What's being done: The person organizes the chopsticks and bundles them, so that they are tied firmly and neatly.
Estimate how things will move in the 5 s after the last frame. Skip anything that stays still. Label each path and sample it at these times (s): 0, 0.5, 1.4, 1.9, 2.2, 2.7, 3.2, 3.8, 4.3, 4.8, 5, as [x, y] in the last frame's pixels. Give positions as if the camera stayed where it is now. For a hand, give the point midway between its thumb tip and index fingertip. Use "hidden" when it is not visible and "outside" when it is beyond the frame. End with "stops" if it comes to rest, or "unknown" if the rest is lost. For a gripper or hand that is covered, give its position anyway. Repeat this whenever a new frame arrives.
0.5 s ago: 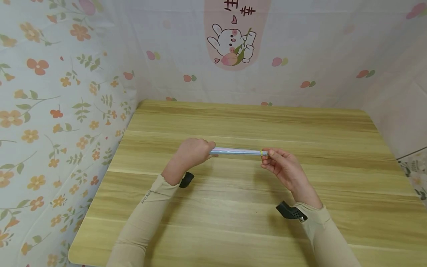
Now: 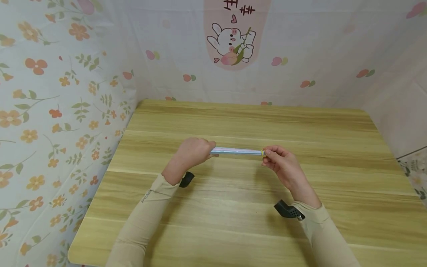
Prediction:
right hand: [268, 151] [266, 153] [264, 158] [260, 158] [259, 156] [267, 159] [264, 161] [259, 159] [252, 153] [258, 153] [261, 157]

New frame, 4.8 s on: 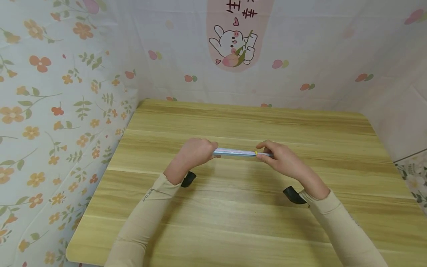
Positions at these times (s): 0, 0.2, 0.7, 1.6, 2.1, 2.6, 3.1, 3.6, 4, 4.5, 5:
right hand: [258, 154] [261, 158] [260, 158] [250, 153] [258, 157] [257, 159] [251, 157] [245, 155] [254, 159] [252, 160] [248, 157]

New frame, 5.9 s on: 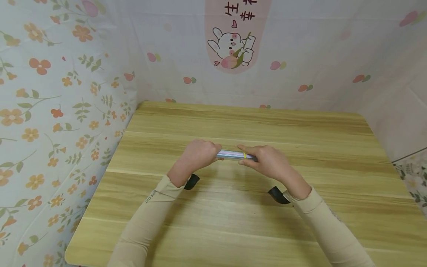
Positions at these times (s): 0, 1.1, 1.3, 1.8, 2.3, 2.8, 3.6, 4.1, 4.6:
right hand: [241, 156] [245, 162] [244, 161] [237, 157] [246, 163] [238, 158] [243, 159] [242, 161] [237, 158]

